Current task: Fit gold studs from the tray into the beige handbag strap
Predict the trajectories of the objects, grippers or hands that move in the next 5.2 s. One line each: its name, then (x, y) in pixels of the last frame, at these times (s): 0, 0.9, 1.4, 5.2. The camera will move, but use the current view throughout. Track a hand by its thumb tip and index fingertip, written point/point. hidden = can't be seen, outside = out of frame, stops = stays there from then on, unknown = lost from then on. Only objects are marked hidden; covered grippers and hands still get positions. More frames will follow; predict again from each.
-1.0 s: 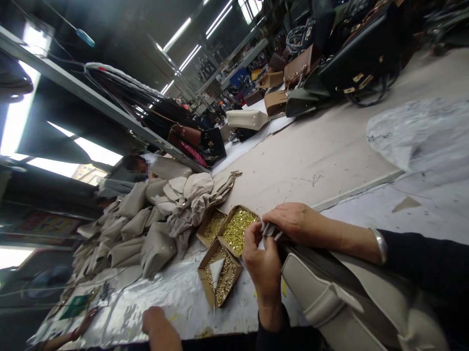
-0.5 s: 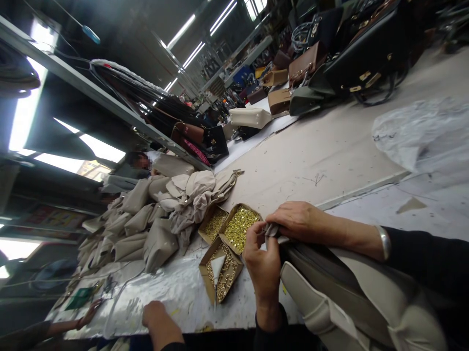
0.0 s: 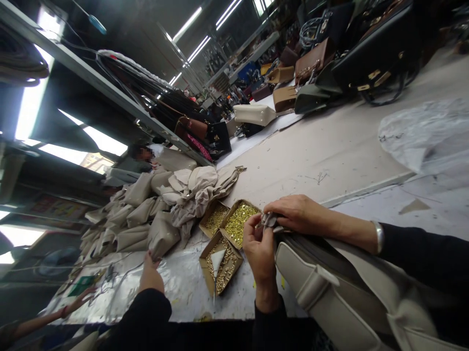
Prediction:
beige handbag with strap: (348, 290) (321, 281) (326, 281) (298, 255)
left hand: (270, 228)/(261, 218) (277, 212)/(273, 206) (280, 215)/(281, 208) (265, 217)/(266, 213)
right hand: (277, 218)/(266, 216) (274, 200)/(278, 202) (281, 204)/(283, 206) (206, 263)/(207, 265)

